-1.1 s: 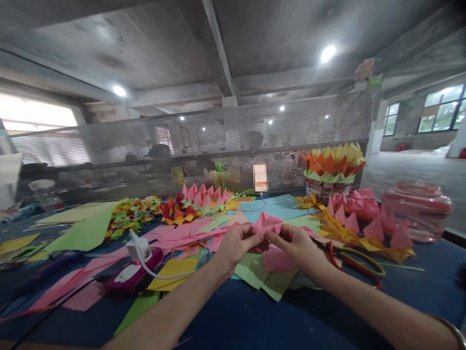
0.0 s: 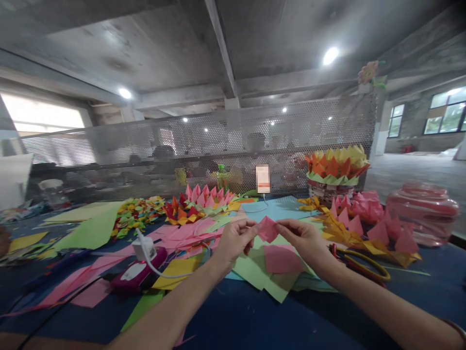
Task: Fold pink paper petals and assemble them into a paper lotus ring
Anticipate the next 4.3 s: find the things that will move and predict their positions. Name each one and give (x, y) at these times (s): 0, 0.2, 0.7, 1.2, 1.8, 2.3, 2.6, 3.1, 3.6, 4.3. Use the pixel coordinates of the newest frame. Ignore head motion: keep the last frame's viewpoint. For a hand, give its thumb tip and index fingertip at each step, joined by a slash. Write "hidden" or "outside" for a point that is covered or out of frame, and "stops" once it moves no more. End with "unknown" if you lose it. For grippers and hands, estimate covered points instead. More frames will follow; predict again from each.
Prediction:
left hand: (263, 226)/(263, 229) (263, 225)/(265, 230) (262, 225)/(265, 233) (263, 226)/(266, 231) (260, 224)/(264, 228) (267, 231)/(268, 229) (268, 234)/(268, 231) (266, 231)/(260, 227) (268, 232)/(264, 228) (269, 234)/(265, 229)
right hand: (277, 227)/(273, 229) (277, 227)/(272, 231) (273, 234)/(271, 231) (275, 230)/(272, 236) (275, 229)/(268, 223) (276, 228)/(271, 232) (274, 232)/(272, 238) (274, 232)/(275, 227) (273, 233)/(269, 234) (273, 234)/(272, 237)

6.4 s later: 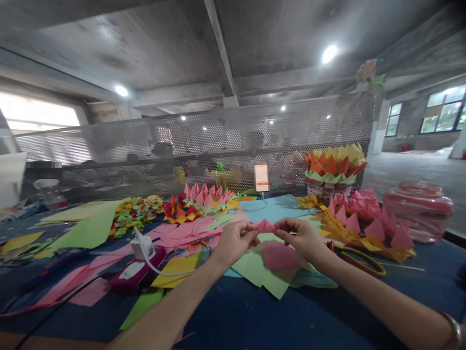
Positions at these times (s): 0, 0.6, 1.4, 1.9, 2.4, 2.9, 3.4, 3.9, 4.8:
folded pink paper petal: (264, 227) (263, 226) (263, 233) (263, 238) (266, 239) (265, 233) (263, 230) stops
left hand: (260, 232)/(259, 237) (255, 231)/(254, 238) (268, 233)/(264, 230) (266, 237)/(264, 241) (271, 239)/(266, 242) (263, 238)/(262, 240) (267, 232)/(266, 231) stops
right hand: (274, 230)/(274, 231) (275, 229)/(273, 230) (273, 236)/(268, 235) (268, 240)/(268, 243) (270, 240)/(274, 246) (272, 232)/(276, 238) (271, 231)/(272, 238) (273, 232)/(272, 229) (275, 232)/(266, 225)

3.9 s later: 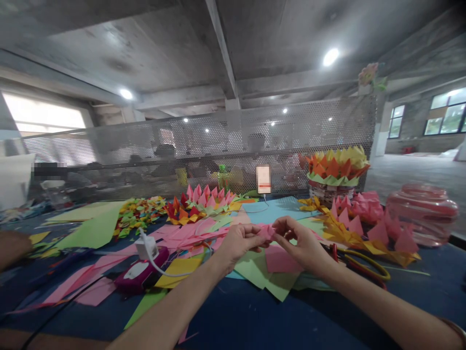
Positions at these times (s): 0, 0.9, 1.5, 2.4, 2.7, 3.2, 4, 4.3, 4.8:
right hand: (276, 234)/(274, 231) (277, 233)/(269, 227) (275, 236)/(271, 234) (276, 239)/(266, 238) (277, 238)/(266, 237) (280, 238)/(267, 236) (272, 237)/(275, 244) stops

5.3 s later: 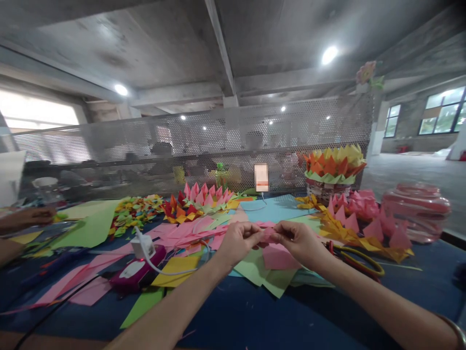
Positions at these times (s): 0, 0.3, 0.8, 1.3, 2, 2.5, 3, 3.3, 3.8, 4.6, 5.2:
folded pink paper petal: (267, 235) (265, 238) (266, 239) (265, 240) (271, 237) (280, 247) stops
long pink paper petal strip: (215, 231) (215, 231) (215, 231) (215, 231) (215, 231) (275, 218) (279, 222) (278, 222) (276, 225) (288, 232) (305, 234)
left hand: (269, 234)/(266, 239) (272, 248)/(268, 249) (273, 243)/(269, 250) (271, 240)/(266, 254) (272, 237)/(270, 245) (265, 225)/(267, 224) (269, 229)/(268, 224) (267, 229)/(267, 224) (270, 228)/(267, 216) (304, 233)/(299, 235) (297, 242)/(300, 238)
right hand: (272, 236)/(274, 242) (269, 240)/(273, 248) (270, 240)/(277, 247) (271, 238)/(273, 246) (286, 239)/(278, 244) (324, 230)/(319, 231) (354, 264)/(330, 240) (350, 263)/(329, 239) (333, 231)/(325, 222) (321, 203)/(316, 206) (318, 207)/(311, 210)

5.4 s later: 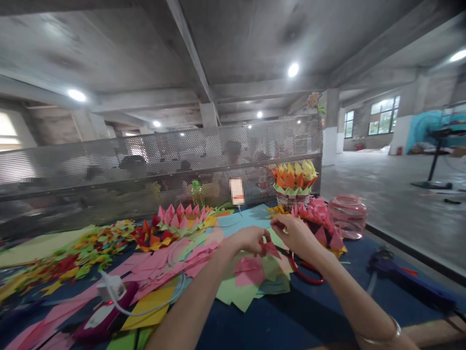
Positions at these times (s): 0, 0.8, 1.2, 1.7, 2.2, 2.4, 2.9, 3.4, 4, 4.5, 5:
long pink paper petal strip: (268, 249) (272, 247) (271, 244) (275, 246) (277, 249) (278, 249) (279, 249) (278, 249) (275, 244) (268, 237) (263, 236)
blue hot glue gun: (400, 271) (391, 268) (392, 261) (329, 274) (319, 275) (318, 274) (318, 274) (321, 275) (347, 279) (408, 270) (380, 270)
left hand: (264, 257)/(270, 248) (272, 249)/(273, 253) (275, 239)/(265, 253) (275, 249)/(275, 254) (277, 251)/(270, 257) (278, 250)/(269, 256) (278, 250)/(269, 257) (275, 249)/(269, 255) (274, 246)/(267, 254) (267, 237)/(263, 246) (264, 236)/(262, 243)
right hand: (278, 227)/(273, 228) (409, 282)/(401, 269) (395, 274)/(392, 266) (334, 293)/(329, 270) (324, 289)/(316, 272) (321, 288)/(314, 273) (322, 290)/(314, 277) (324, 291)/(320, 282) (355, 295)/(351, 281) (410, 274)/(422, 279) (373, 271)/(373, 265)

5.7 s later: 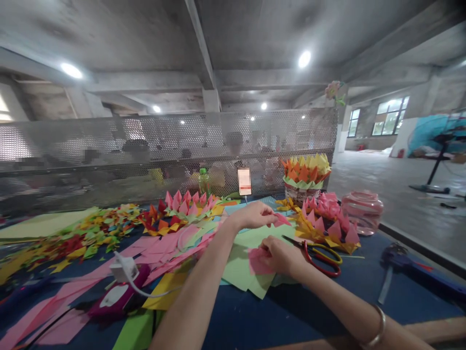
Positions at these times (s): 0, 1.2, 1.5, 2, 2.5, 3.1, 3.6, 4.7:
folded pink paper petal: (258, 254) (288, 217) (287, 218) (285, 219) (285, 220) (284, 221) (287, 224) (288, 227)
left hand: (277, 220)/(274, 227) (279, 216)/(265, 228) (279, 216)/(265, 228) (277, 216)/(265, 229) (277, 215)/(265, 228) (278, 214)/(267, 227) (281, 218)/(272, 230) (283, 230)/(278, 231)
right hand: (263, 255)/(264, 256) (294, 219)/(290, 215) (293, 221)/(288, 214) (293, 221)/(287, 216) (294, 222)/(286, 218) (293, 223)/(288, 223) (289, 227)/(288, 228) (288, 229)/(288, 232)

